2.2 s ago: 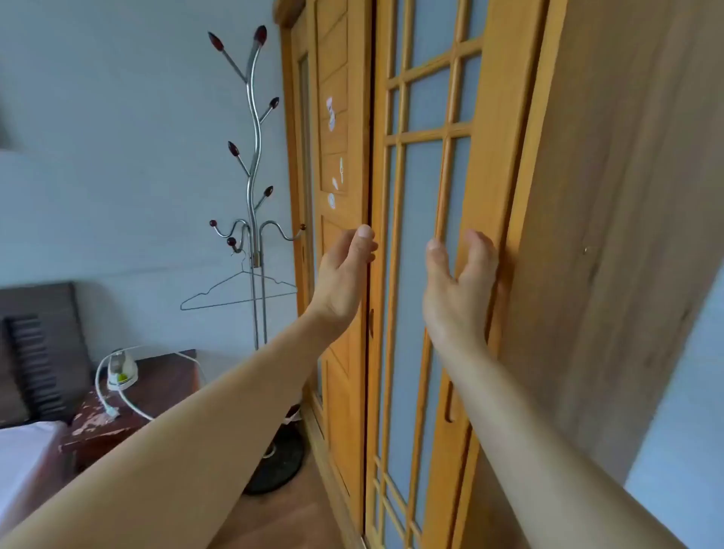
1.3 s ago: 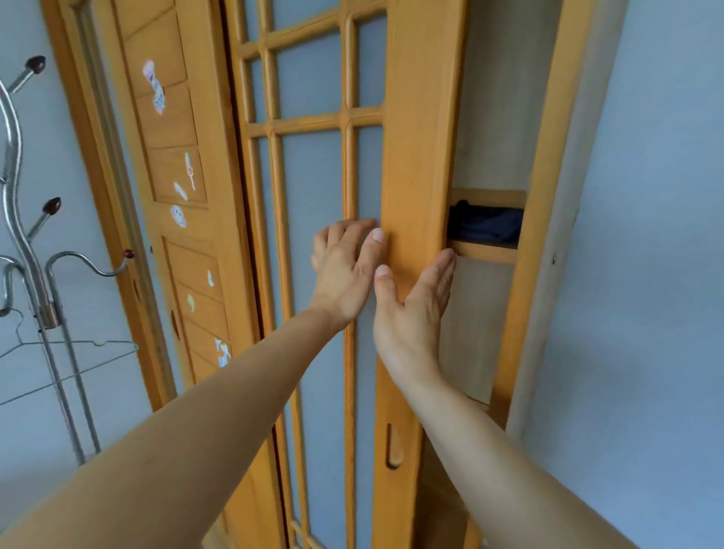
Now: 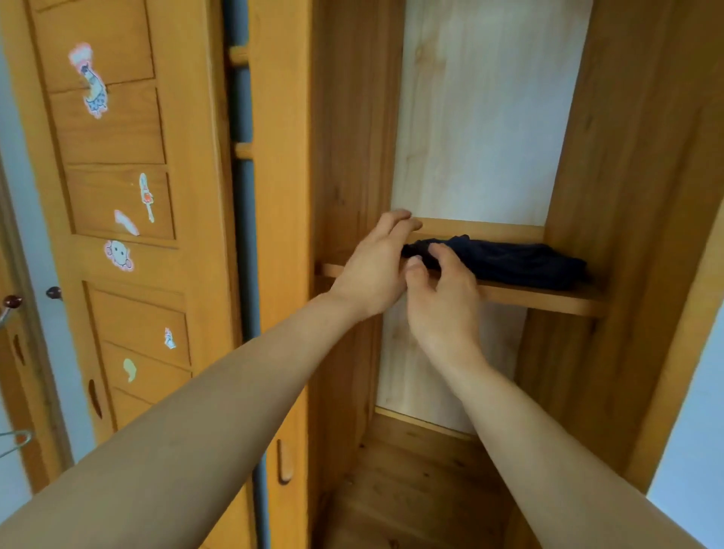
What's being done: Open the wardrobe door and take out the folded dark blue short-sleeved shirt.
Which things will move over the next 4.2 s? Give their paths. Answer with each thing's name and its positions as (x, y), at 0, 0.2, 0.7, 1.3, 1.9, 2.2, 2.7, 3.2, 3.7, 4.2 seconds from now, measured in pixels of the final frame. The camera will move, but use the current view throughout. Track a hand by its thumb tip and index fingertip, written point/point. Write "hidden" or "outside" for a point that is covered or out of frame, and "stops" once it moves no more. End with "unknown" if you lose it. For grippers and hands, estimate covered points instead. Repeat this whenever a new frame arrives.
wooden sliding wardrobe door with frosted glass panes: (277, 260) (277, 260) (277, 260) (277, 260) (260, 233) (273, 243) (292, 240) (354, 248) (418, 244) (425, 216)
dark blue short-sleeved shirt: (503, 261) (503, 261) (448, 301) (431, 295) (401, 302) (407, 308) (416, 338) (474, 356) (530, 372) (547, 335)
left hand: (415, 254)/(416, 216) (452, 263)/(467, 234) (448, 220)/(424, 235) (399, 271)/(400, 237) (357, 243)/(276, 178) (376, 282)/(351, 208) (393, 291)/(396, 241) (462, 300)/(480, 267) (524, 311)/(551, 284) (563, 246)/(571, 230)
right hand: (415, 254)/(430, 233) (466, 243)/(476, 234) (489, 223)/(501, 243) (445, 244)/(452, 239) (398, 230)/(402, 204) (396, 241)/(392, 205) (432, 243)/(432, 229) (529, 243)/(530, 249) (605, 253)/(621, 262) (698, 209)/outside

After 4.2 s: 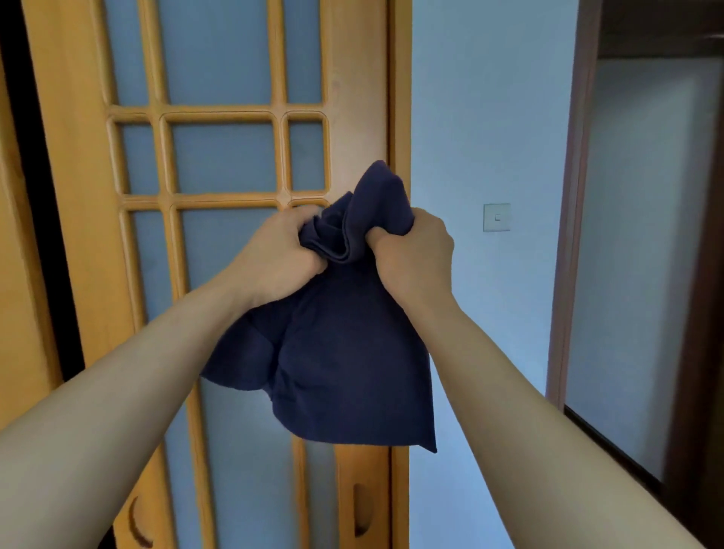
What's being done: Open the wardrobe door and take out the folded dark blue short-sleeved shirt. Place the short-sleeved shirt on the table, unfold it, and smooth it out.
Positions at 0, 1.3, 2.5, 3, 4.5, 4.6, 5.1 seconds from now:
dark blue short-sleeved shirt: (345, 323) outside hidden hidden hidden hidden hidden
left hand: (320, 260)/(326, 249) outside unknown
right hand: (377, 231)/(384, 236) outside unknown

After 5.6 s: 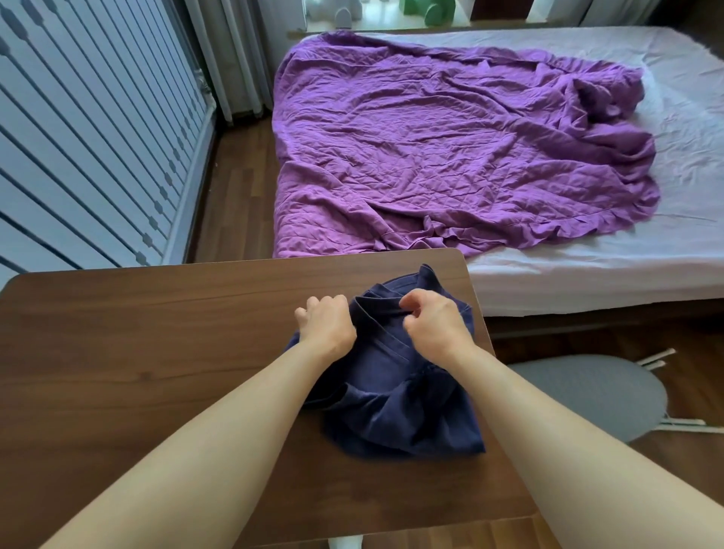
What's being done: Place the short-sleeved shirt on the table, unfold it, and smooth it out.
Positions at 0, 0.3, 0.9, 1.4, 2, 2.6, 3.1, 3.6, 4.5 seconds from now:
dark blue short-sleeved shirt: (396, 374) (394, 376) (401, 369) (382, 370) (353, 372) (368, 400) (383, 446) outside (365, 421)
left hand: (348, 318)/(342, 311) (380, 340)/(398, 328) (363, 318)/(354, 297) (345, 310)/(341, 306) (329, 306)/(354, 308) (338, 341)/(345, 337) (313, 393)/(314, 369) outside/(106, 372) (261, 279)/(265, 269)
right hand: (408, 314)/(400, 300) (369, 298)/(369, 321) (404, 309)/(401, 314) (425, 327)/(441, 335) (371, 313)/(370, 310) (422, 314)/(404, 318) (516, 345)/(495, 336) unknown

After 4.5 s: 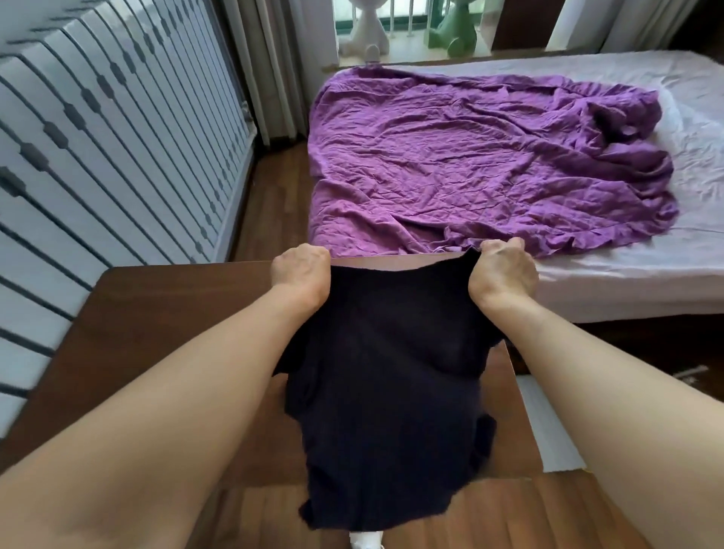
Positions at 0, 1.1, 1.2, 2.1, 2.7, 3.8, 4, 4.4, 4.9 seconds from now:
dark blue short-sleeved shirt: (390, 379) (391, 347) (391, 350) (388, 356) (412, 376) (396, 354) (398, 352) (402, 359) (401, 371)
left hand: (311, 264)/(313, 258) (356, 287)/(352, 260) (356, 289)/(352, 261) (390, 390)/(397, 344) (372, 330)/(370, 314) (358, 329)/(345, 298) (334, 375)/(332, 341) (315, 431)/(331, 376) (347, 433)/(352, 393)
right hand: (498, 256)/(493, 250) (428, 286)/(443, 263) (439, 284)/(451, 268) (468, 406)/(469, 399) (462, 327)/(465, 320) (411, 317)/(417, 300) (403, 353)/(408, 330) (394, 400)/(398, 378) (445, 411)/(447, 394)

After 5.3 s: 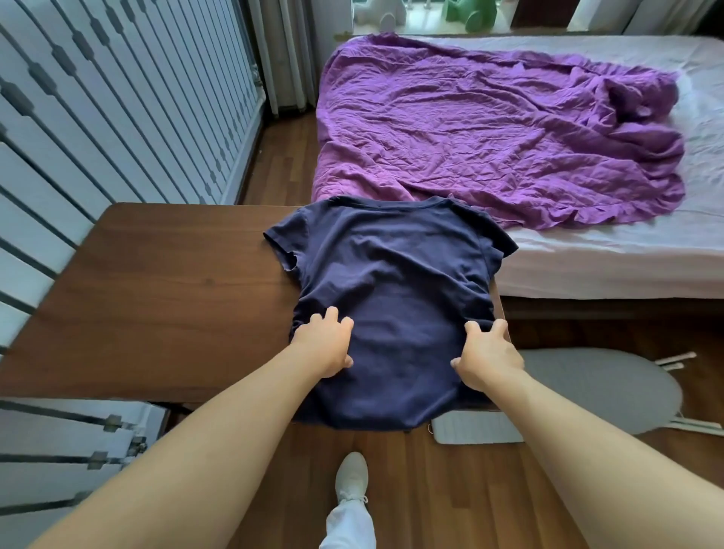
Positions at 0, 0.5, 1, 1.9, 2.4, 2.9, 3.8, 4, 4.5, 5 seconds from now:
left hand: (351, 358)/(342, 326) (339, 351)/(352, 312) (330, 347)/(349, 312) (354, 273)/(343, 225) (366, 256)/(351, 213) (377, 295)/(372, 246) (436, 340)/(421, 264) (468, 378)/(454, 280) (533, 453)/(525, 340) outside
right hand: (461, 358)/(470, 329) (460, 354)/(478, 334) (469, 328)/(474, 316) (403, 253)/(419, 231) (411, 236)/(434, 218) (408, 258)/(419, 237) (490, 317)/(504, 277) (518, 353)/(533, 301) (607, 451)/(628, 374) outside

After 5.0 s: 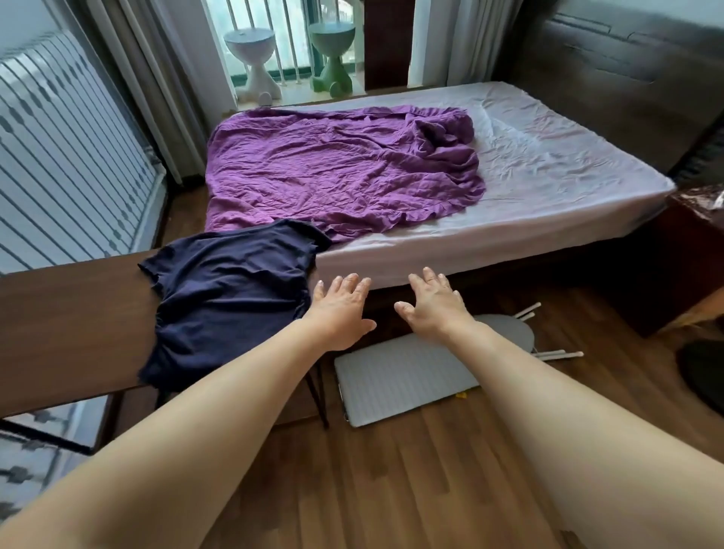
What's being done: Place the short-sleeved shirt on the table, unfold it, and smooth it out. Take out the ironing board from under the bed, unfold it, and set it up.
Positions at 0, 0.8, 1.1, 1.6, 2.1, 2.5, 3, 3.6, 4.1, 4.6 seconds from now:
gray ironing board with white folding legs: (430, 368) (430, 368) (430, 368) (430, 368) (440, 363) (441, 360) (440, 359) (445, 358) (448, 340) (459, 304)
left hand: (373, 319)/(365, 272) (415, 299)/(408, 273) (415, 334)/(409, 314) (414, 378)/(410, 360) (409, 380)/(405, 362) (407, 381)/(405, 362) (402, 388)/(407, 369) (416, 375)/(420, 374) (426, 353)/(427, 353) (424, 328)/(429, 319)
right hand: (397, 300)/(410, 274) (439, 293)/(444, 283) (437, 334)/(441, 326) (430, 379)/(436, 378) (428, 385)/(427, 390) (427, 379)/(430, 379) (430, 368)/(435, 367) (446, 357)/(450, 356) (457, 338)/(461, 336) (463, 311)/(468, 310)

